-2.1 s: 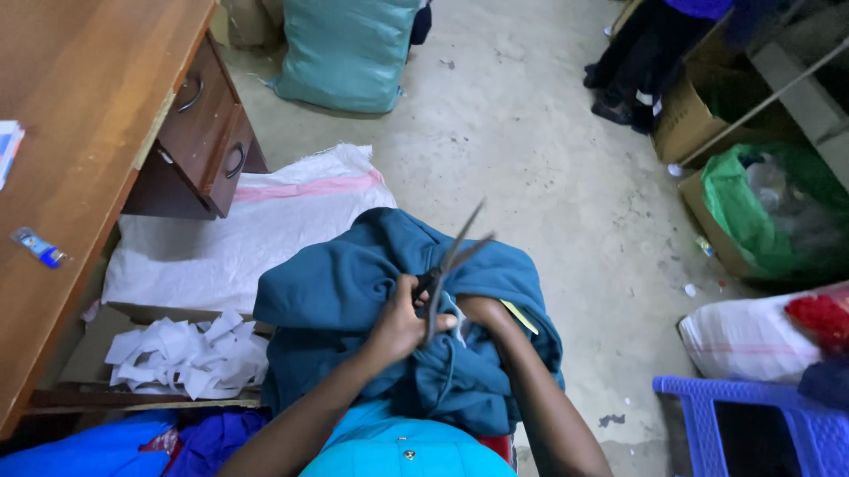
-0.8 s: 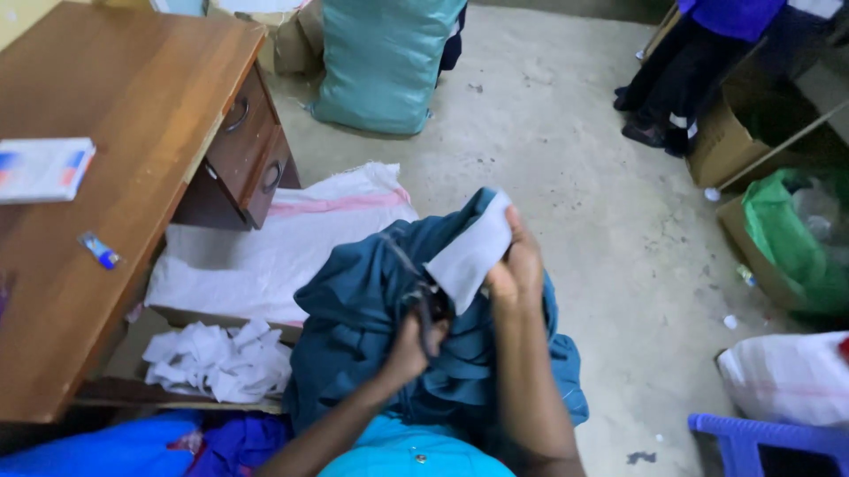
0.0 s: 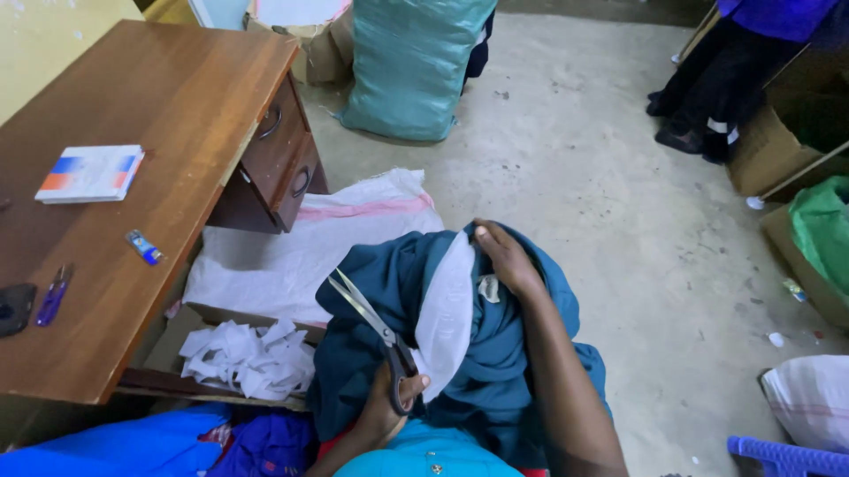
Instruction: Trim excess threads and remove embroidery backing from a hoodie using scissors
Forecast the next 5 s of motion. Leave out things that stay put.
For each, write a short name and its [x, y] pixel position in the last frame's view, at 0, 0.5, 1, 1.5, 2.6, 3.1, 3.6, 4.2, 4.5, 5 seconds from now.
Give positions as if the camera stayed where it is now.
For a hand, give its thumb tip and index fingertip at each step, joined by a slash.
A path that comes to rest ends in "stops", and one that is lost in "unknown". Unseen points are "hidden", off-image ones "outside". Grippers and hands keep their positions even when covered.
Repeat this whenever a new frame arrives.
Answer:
black-handled scissors: [386, 337] [395, 312] [388, 321] [388, 277] [390, 284] [411, 297] [382, 290] [381, 316] [394, 308] [383, 305]
white embroidery backing: [447, 314] [464, 307] [454, 313] [453, 299] [436, 298] [435, 297] [442, 297] [433, 300] [447, 302] [439, 290]
left hand: [429, 379]/[421, 351] [433, 365]/[417, 349] [429, 368]/[417, 351] [437, 325]/[418, 302] [423, 328]/[402, 313] [424, 330]/[403, 322] [399, 311]/[379, 298] [418, 355]/[398, 331] [423, 374]/[431, 339] [397, 373]/[400, 335]
right hand: [480, 229]/[473, 220] [469, 215]/[471, 221] [464, 226]/[462, 226] [456, 324]/[459, 302] [430, 329]/[436, 323] [433, 333]/[433, 344] [455, 324]/[456, 325] [436, 350]/[452, 319] [466, 321]/[485, 332] [452, 339]/[484, 305]

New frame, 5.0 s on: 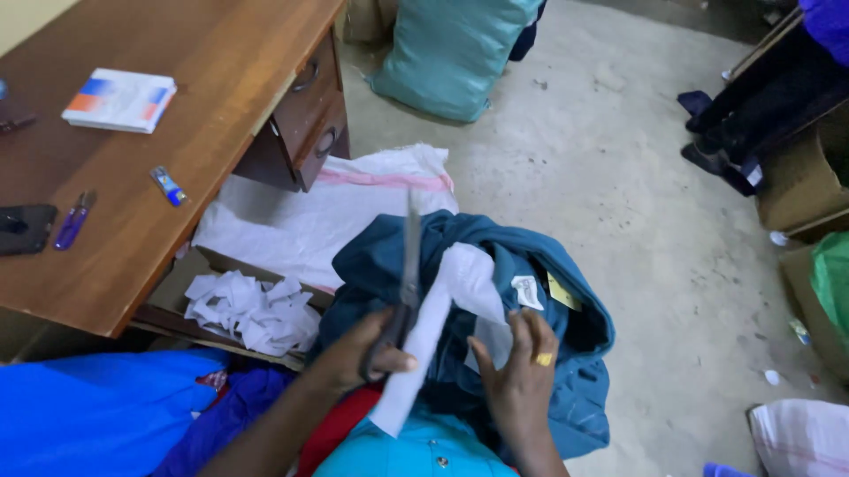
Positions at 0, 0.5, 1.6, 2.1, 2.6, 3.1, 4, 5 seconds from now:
black-handled scissors: [409, 294] [434, 314] [434, 364] [422, 363] [430, 372] [443, 353] [383, 290] [405, 353]
white embroidery backing: [467, 289] [482, 302] [504, 302] [482, 294] [479, 299] [468, 288] [456, 291] [466, 308]
white strip of backing: [409, 371] [464, 344] [552, 367] [503, 364] [537, 355] [535, 353] [456, 325] [509, 302]
left hand: [414, 365]/[420, 326] [434, 376]/[427, 354] [404, 413]/[399, 402] [387, 419]/[375, 413] [405, 420]/[392, 418] [430, 401]/[425, 390] [404, 308]/[393, 299] [386, 389]/[379, 384]
right hand: [473, 341]/[513, 313] [491, 297]/[484, 300] [523, 291]/[510, 301] [499, 291]/[490, 287] [511, 284]/[493, 276] [501, 289]/[482, 284] [461, 305]/[459, 303] [466, 297]/[470, 301]

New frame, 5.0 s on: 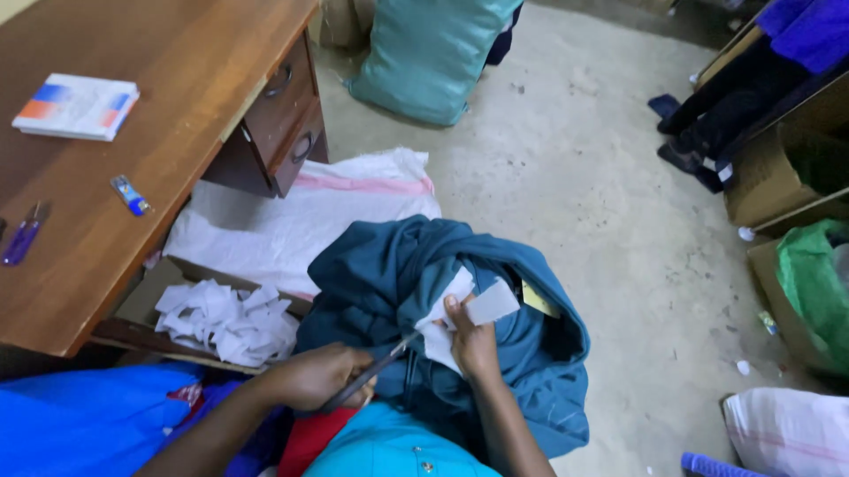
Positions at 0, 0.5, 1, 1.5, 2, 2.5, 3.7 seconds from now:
black-handled scissors: [386, 360] [363, 367] [388, 344] [397, 337] [408, 297] [401, 272] [220, 309]
white embroidery backing: [446, 314] [443, 316] [440, 316] [428, 318] [426, 301] [401, 284] [401, 284]
white strip of backing: [491, 303] [487, 304] [480, 316] [465, 337] [452, 346] [468, 342] hidden
left hand: [368, 398]/[360, 393] [323, 418]/[314, 411] [348, 387]/[337, 390] [363, 389]/[349, 390] [393, 347]/[377, 335] [423, 319]/[410, 303] [235, 328]/[218, 335]
right hand: [448, 301]/[452, 305] [450, 301]/[455, 305] [446, 304]/[446, 302] [435, 313]/[429, 309] [437, 320]/[435, 305] [437, 318]/[419, 303] [399, 416]/[372, 392]

